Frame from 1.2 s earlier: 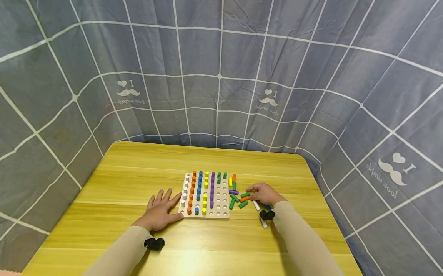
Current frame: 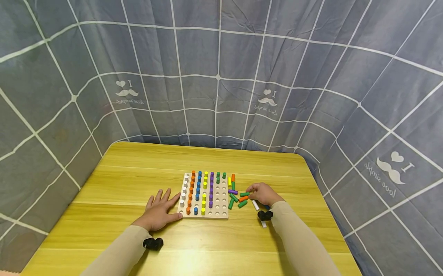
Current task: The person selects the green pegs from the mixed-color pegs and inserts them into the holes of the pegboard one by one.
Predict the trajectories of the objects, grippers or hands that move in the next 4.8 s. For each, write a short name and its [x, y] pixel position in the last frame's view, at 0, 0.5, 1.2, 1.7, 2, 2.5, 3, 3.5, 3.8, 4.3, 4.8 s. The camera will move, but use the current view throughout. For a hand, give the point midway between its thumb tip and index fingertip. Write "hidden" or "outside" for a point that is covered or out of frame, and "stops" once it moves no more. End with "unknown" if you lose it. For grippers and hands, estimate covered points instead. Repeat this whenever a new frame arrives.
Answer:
green peg: [244, 195] [244, 195] [244, 191] [240, 183] [234, 180] [229, 180] stops
right hand: [246, 196] [246, 197] [245, 193] [240, 185] [234, 182] [229, 180] stops

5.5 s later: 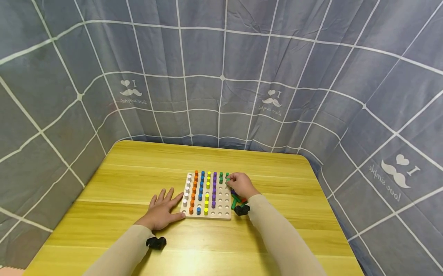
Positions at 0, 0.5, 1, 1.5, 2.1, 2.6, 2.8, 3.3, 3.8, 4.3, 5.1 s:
right hand: [224, 183] [223, 182] [223, 182] [223, 181] [233, 177] [236, 184] [234, 185] [233, 187] [237, 193] stops

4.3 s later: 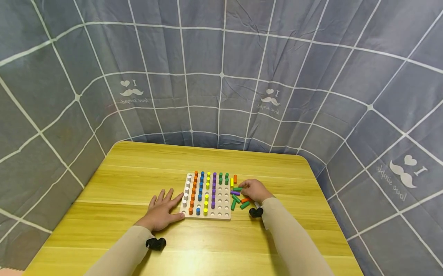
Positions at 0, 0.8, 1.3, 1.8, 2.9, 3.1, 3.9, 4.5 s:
green peg: [237, 189] [238, 190] [237, 190] [238, 192] [233, 185] [231, 185] [224, 185] [224, 185]
right hand: [237, 191] [238, 192] [237, 192] [237, 194] [232, 188] [230, 188] [224, 185] [223, 187]

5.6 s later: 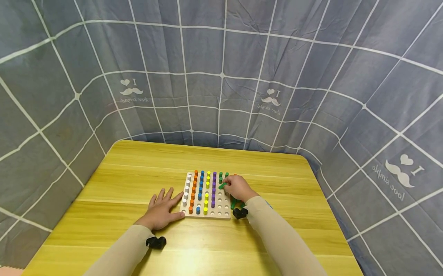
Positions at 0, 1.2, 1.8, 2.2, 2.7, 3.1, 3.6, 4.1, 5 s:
green peg: [244, 206] [244, 206] [244, 206] [244, 206] [244, 206] [244, 206] [244, 203] [245, 203] [245, 194]
right hand: [221, 186] [217, 187] [231, 183] [240, 193] [243, 202] [243, 203] [244, 205] [245, 205] [242, 197]

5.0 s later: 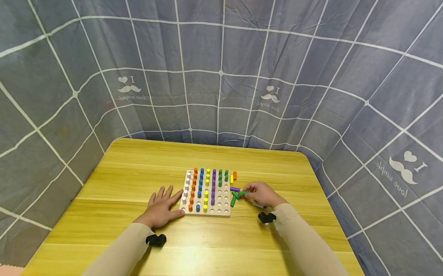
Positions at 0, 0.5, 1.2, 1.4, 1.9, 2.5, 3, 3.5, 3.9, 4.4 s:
green peg: [244, 192] [236, 188] [231, 183] [229, 184] stops
right hand: [241, 195] [235, 190] [229, 186] [228, 186] [227, 185] [227, 186] [226, 186] [226, 186] stops

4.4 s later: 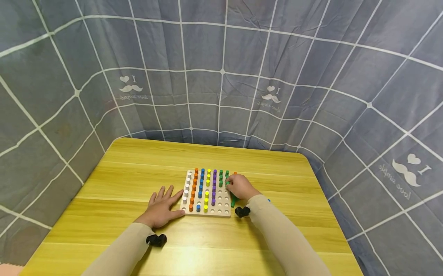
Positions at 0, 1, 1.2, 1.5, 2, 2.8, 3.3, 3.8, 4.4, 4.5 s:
right hand: [223, 186] [226, 185] [230, 185] [234, 190] [235, 197] [235, 200] [236, 200] [236, 198] [237, 194] [237, 193]

